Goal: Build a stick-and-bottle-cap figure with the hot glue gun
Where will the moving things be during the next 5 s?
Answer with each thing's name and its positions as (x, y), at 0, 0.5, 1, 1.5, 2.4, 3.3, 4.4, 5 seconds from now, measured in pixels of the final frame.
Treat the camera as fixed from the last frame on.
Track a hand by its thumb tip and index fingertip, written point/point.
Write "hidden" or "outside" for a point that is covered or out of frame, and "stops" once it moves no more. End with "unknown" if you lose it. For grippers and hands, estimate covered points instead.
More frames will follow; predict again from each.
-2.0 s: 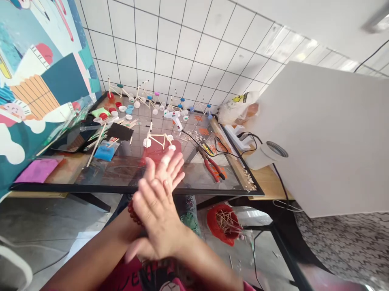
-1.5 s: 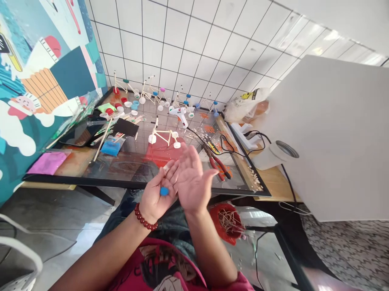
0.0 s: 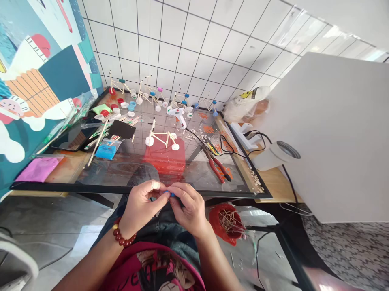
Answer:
blue clay lump: (172, 195) (183, 169) (183, 165) (183, 155) stops
small blue clay scrap: hidden (144, 177) (159, 181) (178, 169) hidden hidden (180, 188) (179, 181)
clear bag of blue clay: (108, 150) (108, 150) (108, 150) (108, 150) (150, 176) (155, 174) (160, 183) (156, 183)
left hand: (170, 194)/(168, 194) (145, 177)/(145, 170) (158, 177)/(156, 174) (143, 162)/(140, 161) (144, 171)/(146, 172) (156, 179)/(157, 182) (166, 192)/(164, 169) (162, 185)/(160, 174)
right hand: (171, 196)/(165, 191) (184, 170)/(183, 166) (186, 168)/(187, 162) (175, 173)/(169, 165) (164, 175)/(158, 176) (158, 186)/(157, 184) (169, 184)/(167, 192) (172, 183)/(171, 174)

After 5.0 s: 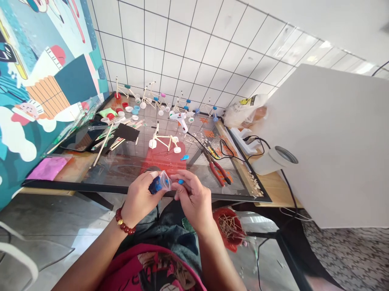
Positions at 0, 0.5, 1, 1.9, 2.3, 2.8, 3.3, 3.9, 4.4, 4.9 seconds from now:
blue clay lump: (185, 158) (185, 158) (185, 158) (185, 158) (185, 158) (185, 158) (186, 157) (163, 193) hidden hidden
small blue clay scrap: (181, 182) (171, 183) hidden hidden hidden hidden hidden hidden hidden hidden
clear bag of blue clay: (159, 184) (162, 184) (163, 182) (163, 200) (162, 197) (159, 199) (117, 161) stops
left hand: (164, 186)/(163, 175) (169, 186)/(168, 175) (168, 183)/(166, 167) (169, 185)/(167, 190) (167, 184)/(167, 190) (165, 185)/(165, 192) (117, 149)/(111, 144) (171, 180)/(171, 173) unknown
right hand: (175, 183)/(174, 175) (175, 183)/(169, 179) (168, 191)/(166, 176) (172, 187)/(172, 195) (170, 185)/(174, 190) (165, 184)/(169, 196) (193, 160)/(187, 152) (174, 202)/(177, 176) unknown

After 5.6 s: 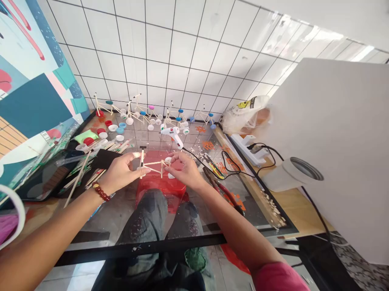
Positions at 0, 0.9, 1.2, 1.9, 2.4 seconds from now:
left hand: (149, 169)/(144, 158) (154, 166)/(151, 169) (154, 166)/(151, 170) (154, 167)/(150, 165) (144, 179)/(144, 164)
right hand: (165, 167)/(171, 164) (164, 167)/(161, 169) (166, 167)/(163, 169) (167, 167)/(163, 167) (167, 168)/(166, 160)

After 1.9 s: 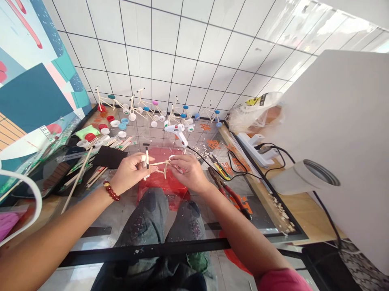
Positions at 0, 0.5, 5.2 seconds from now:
stick bicycle with white bottle-cap wheels: (158, 167) (157, 167) (156, 186)
left hand: (158, 166)/(153, 164) (147, 178)/(146, 162) outside/(159, 224)
right hand: (171, 166)/(167, 166) (171, 168)/(170, 160) outside/(189, 243)

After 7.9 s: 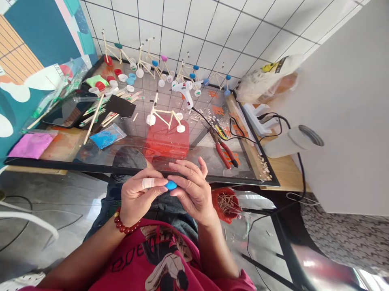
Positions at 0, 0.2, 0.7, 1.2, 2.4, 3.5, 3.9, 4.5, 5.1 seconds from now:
blue clay lump: (171, 185) (171, 185) (170, 183) (169, 184) (172, 189) (171, 190) (171, 190) (188, 90) (207, 95)
left hand: (167, 186)/(168, 184) (167, 189)/(166, 179) (166, 187)/(169, 179) (172, 187)/(171, 190) (164, 191)/(164, 188) (161, 191)/(168, 187) (164, 191)/(169, 188) (164, 77)/(166, 79) (157, 111)/(151, 93)
right hand: (170, 192)/(165, 179) (172, 191)/(167, 178) (169, 190)/(166, 177) (167, 192)/(167, 178) (171, 196)/(166, 183) (168, 196)/(165, 184) (167, 197)/(165, 184) (185, 94)/(186, 90) (207, 94)/(204, 95)

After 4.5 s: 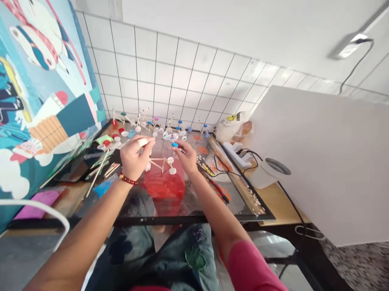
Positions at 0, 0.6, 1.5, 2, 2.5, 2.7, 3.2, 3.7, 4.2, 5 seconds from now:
blue clay lump: (175, 145) (190, 145) (188, 145) (186, 146) (176, 160) (173, 161) (171, 162) (171, 162) (171, 162) (169, 164)
stick bicycle with white bottle-cap wheels: (159, 164) (159, 164) (161, 150) stops
left hand: (157, 144)/(159, 144) (153, 161)/(148, 147) (156, 141)/(152, 141) (153, 151)/(145, 144) (175, 160)/(173, 164) (173, 166)/(171, 161) (170, 163)/(168, 159) (169, 163)/(168, 160) (170, 163)/(168, 159) (174, 166)/(172, 164)
right hand: (173, 148)/(174, 144) (189, 145)/(188, 145) (188, 145)/(186, 145) (185, 147)/(183, 146) (171, 164)/(172, 160) (171, 162)/(170, 159) (169, 164)/(168, 159) (170, 163)/(169, 160) stops

